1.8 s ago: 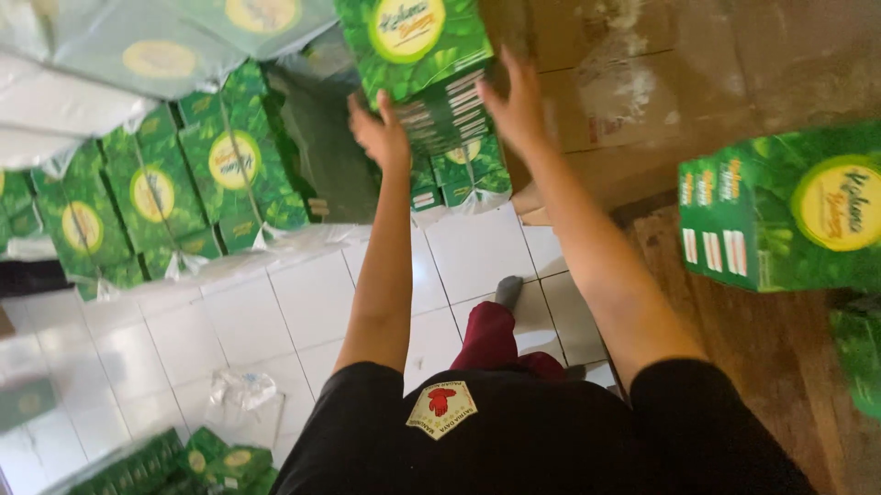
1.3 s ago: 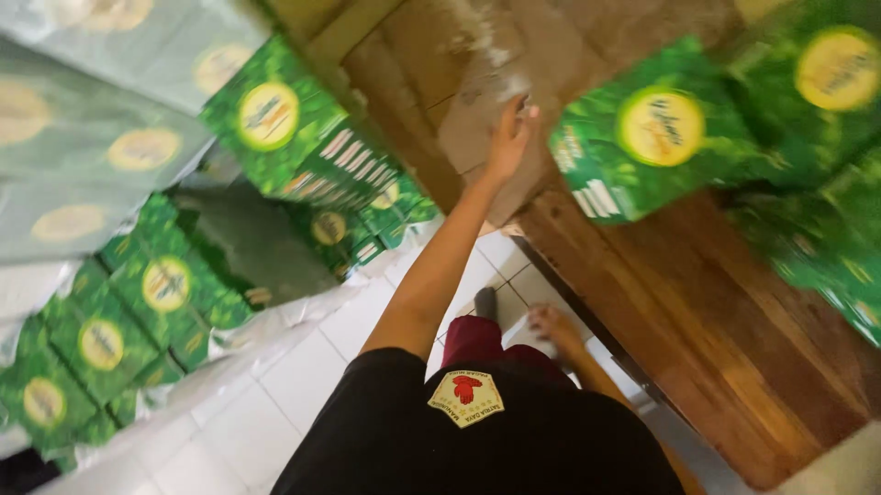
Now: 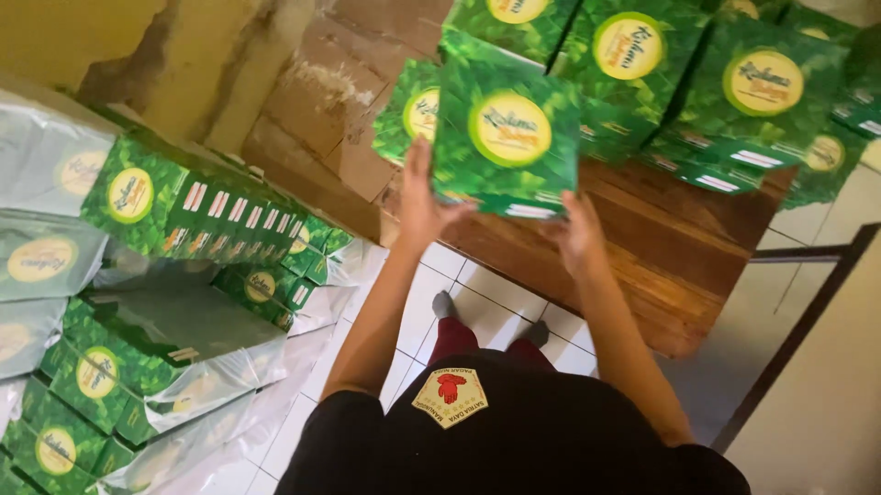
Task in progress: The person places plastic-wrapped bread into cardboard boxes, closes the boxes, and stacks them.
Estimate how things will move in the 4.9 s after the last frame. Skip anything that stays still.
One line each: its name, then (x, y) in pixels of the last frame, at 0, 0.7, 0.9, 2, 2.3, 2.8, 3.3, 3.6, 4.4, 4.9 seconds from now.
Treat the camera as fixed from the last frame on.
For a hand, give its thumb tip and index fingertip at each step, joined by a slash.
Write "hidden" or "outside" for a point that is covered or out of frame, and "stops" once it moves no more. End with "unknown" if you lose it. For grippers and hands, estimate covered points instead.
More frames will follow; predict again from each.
green Kaluna Bakery box: (507, 135) (619, 226) (622, 242) (606, 274) (605, 293) (610, 260) (595, 259) (596, 246) (595, 193) (595, 193)
left hand: (480, 208)/(428, 136) (586, 263)/(617, 228) (590, 274)/(616, 230) (573, 287)/(597, 233) (569, 301)/(600, 254) (636, 218)/(637, 193) (622, 151)/(586, 157) (565, 155)/(566, 167) (504, 149)/(499, 143) (678, 276)/(680, 272)
right hand: (569, 193)/(572, 186) (682, 274)/(677, 267) (625, 285)/(643, 273) (679, 266)/(688, 264) (608, 230)/(606, 223) (644, 225)/(624, 229) (666, 253)/(647, 253) (656, 244)/(667, 236) (667, 230)/(677, 220) (770, 403)/(764, 395)

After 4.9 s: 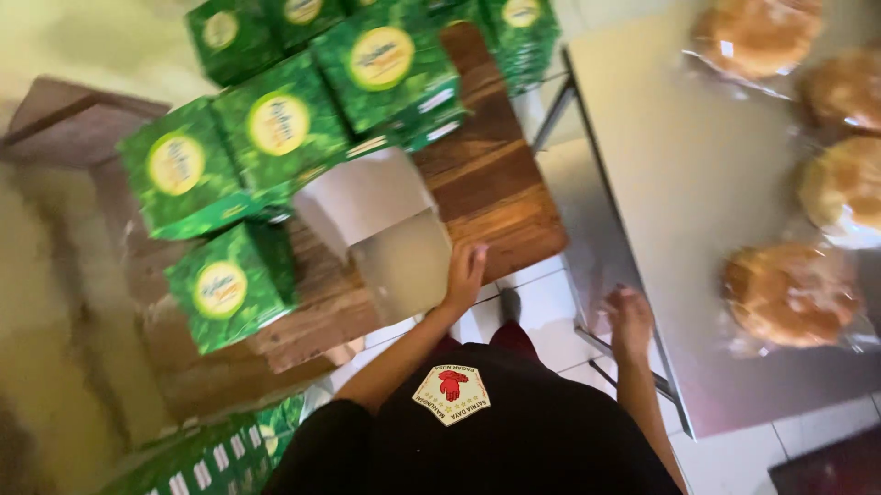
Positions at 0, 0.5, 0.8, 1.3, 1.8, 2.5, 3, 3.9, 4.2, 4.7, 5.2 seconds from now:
green Kaluna Bakery box: (385, 237) (385, 237) (385, 237) (385, 237) (385, 237) (385, 237) (410, 227) (395, 227) (404, 253) (404, 260) (385, 278)
plastic-wrapped round bread: (791, 293) (791, 293) (797, 344) (741, 298) (523, 219) (416, 264) (403, 259) (407, 254) hidden hidden hidden
left hand: (483, 252)/(487, 247) (717, 299)/(719, 277) (704, 321)/(699, 307) (646, 319)/(649, 307) (477, 267)/(488, 232) (406, 305)/(419, 300) (433, 324)/(431, 322) (365, 278)/(353, 262) (361, 304)/(361, 296) (395, 294)/(376, 293) (373, 312)/(367, 316)
right hand: (626, 290)/(622, 286) (767, 416)/(769, 424) (726, 408)/(722, 406) (728, 355)/(721, 359) (608, 232)/(588, 210) (440, 214)/(447, 218) (424, 242)/(428, 212) (459, 213)/(462, 195) (471, 239)/(468, 232) (446, 258)/(456, 249) (425, 284)/(442, 266)

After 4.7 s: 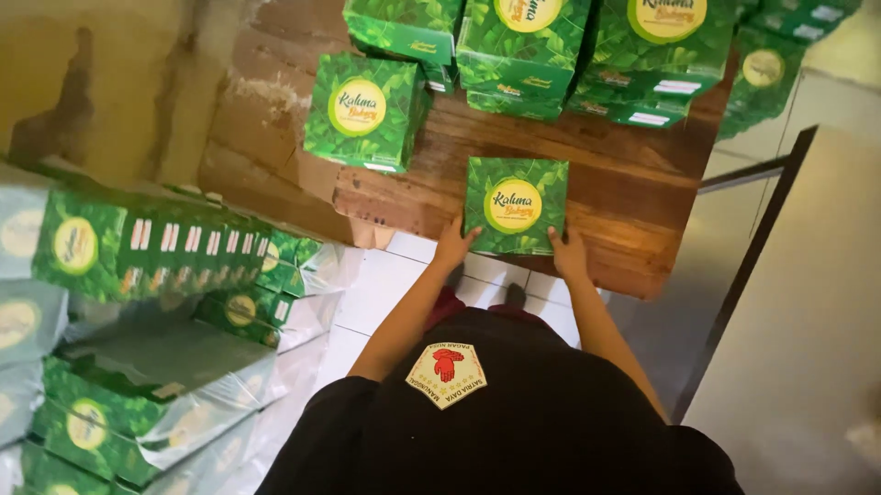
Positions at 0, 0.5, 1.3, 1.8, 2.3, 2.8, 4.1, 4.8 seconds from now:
green Kaluna Bakery box: (515, 206) (484, 212) (327, 300) (96, 275) outside outside outside outside
green Kaluna Bakery box: (359, 110) (359, 110) (359, 110) (359, 110) (359, 110) (359, 110) (291, 100) (365, 208)
left hand: (481, 227)/(463, 211) (452, 229)/(441, 225) (330, 326)/(324, 314) (162, 320)/(162, 316) (17, 225)/(19, 226) (1, 192)/(7, 195) (245, 83)/(257, 93) (296, 231)/(308, 199)
right hand: (548, 226)/(561, 221) (514, 236)/(535, 227) (389, 316)/(405, 277) (250, 245)/(251, 212) (96, 151)/(100, 121) (85, 121)/(93, 100) (337, 128)/(370, 130) (433, 244)/(447, 235)

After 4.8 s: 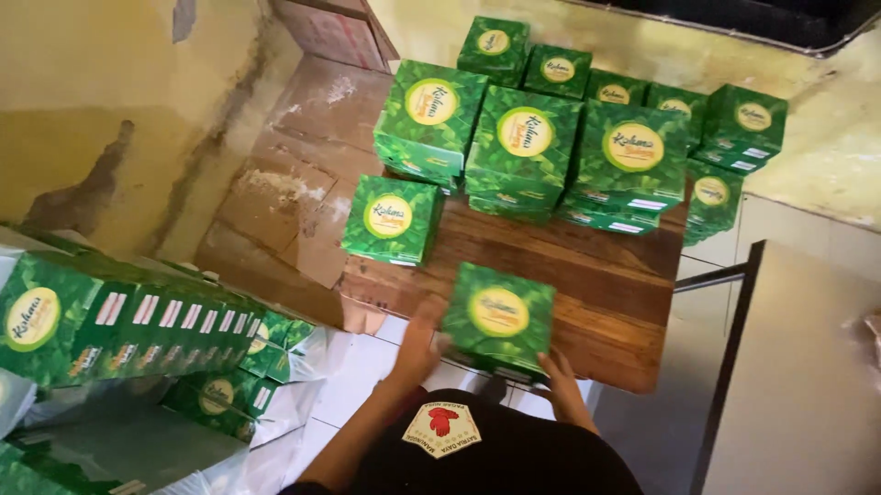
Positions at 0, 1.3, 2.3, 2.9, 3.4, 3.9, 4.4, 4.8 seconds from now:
green Kaluna Bakery box: (498, 318) (596, 308) (575, 309) (577, 317) (581, 287) (563, 271) (571, 292) (571, 292)
left hand: (451, 336)/(449, 306) (562, 320)/(564, 278) (568, 263)/(568, 241) (538, 248)/(533, 267) (528, 231)/(536, 234) (508, 223)/(508, 222) (460, 280)/(471, 277) (462, 279)/(475, 280)
right hand: (544, 356)/(544, 348) (587, 325)/(597, 314) (624, 320)/(613, 317) (632, 308)/(623, 320) (630, 294)/(629, 282) (610, 267)/(613, 254) (630, 332)/(642, 324) (632, 313)/(634, 301)

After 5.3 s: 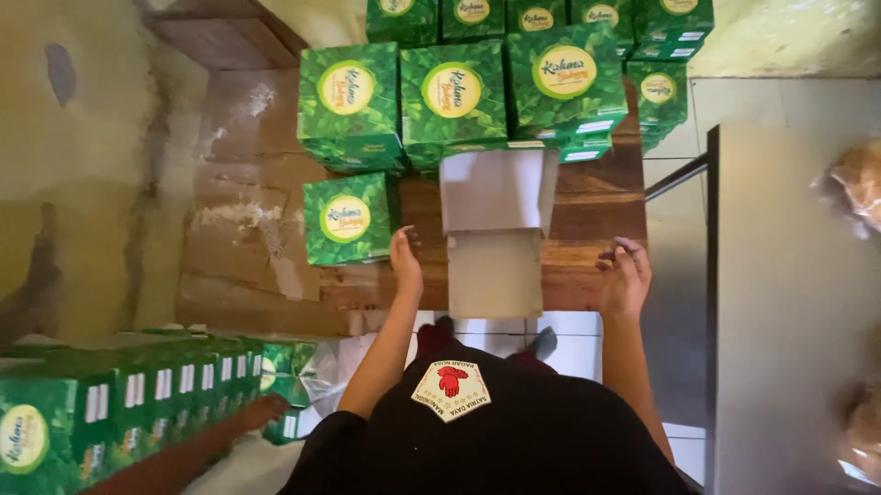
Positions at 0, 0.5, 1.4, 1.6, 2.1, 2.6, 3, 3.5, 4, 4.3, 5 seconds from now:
plastic-wrapped round bread: (862, 183) (862, 183) (862, 183) outside outside outside (740, 255) (546, 247) (517, 229) (507, 232) (518, 208)
left hand: (399, 233)/(410, 226) (453, 228)/(460, 223) (843, 218)/(843, 212) (857, 235)/(844, 223) (770, 333)/(776, 316) (637, 250)/(639, 244) (579, 239)/(584, 222) (485, 258)/(489, 265) (485, 248)/(474, 249) (482, 254)/(467, 256) (485, 247)/(475, 253)
right hand: (620, 246)/(621, 238) (757, 273)/(758, 266) (860, 294)/(849, 286) (834, 288)/(823, 279) (826, 284)/(822, 281) (835, 302)/(844, 285) (696, 287)/(679, 281) (573, 236)/(559, 245) (519, 240)/(537, 237) (517, 243)/(533, 239) (538, 231)/(561, 222)

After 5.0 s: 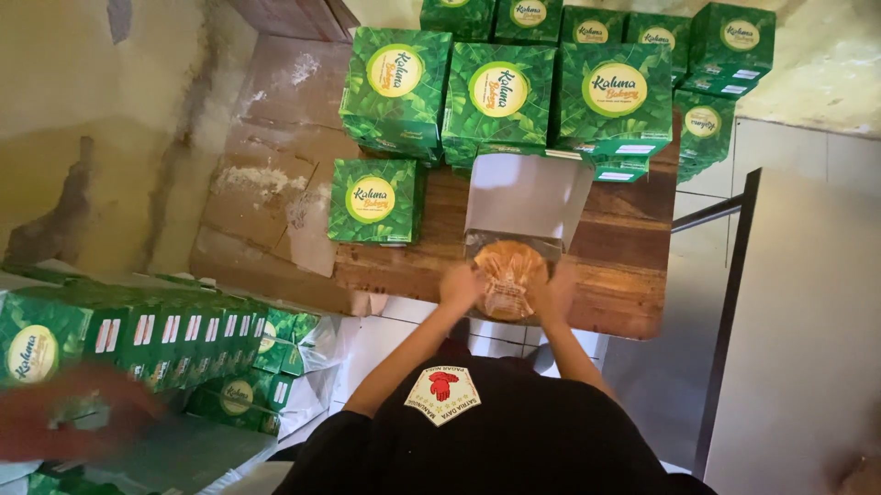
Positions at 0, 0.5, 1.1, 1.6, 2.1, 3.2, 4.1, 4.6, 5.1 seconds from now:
green Kaluna Bakery box: (518, 231) (520, 227) (513, 262) (509, 270) (499, 261) (503, 294) (487, 297) (445, 321) (313, 410)
left hand: (483, 275)/(473, 277) (470, 214)/(464, 211) (467, 253)/(464, 214) (464, 267)/(460, 225) (454, 260)/(450, 220) (437, 281)/(455, 251) (457, 307)/(436, 297) (419, 340)/(413, 334) (312, 444)/(313, 441)
right hand: (540, 263)/(565, 256) (573, 221)/(581, 209) (560, 244)/(552, 255) (554, 262)/(558, 242) (536, 263)/(544, 233) (551, 298)/(554, 276) (514, 328)/(533, 317) (487, 348)/(504, 331) (381, 404)/(383, 369)

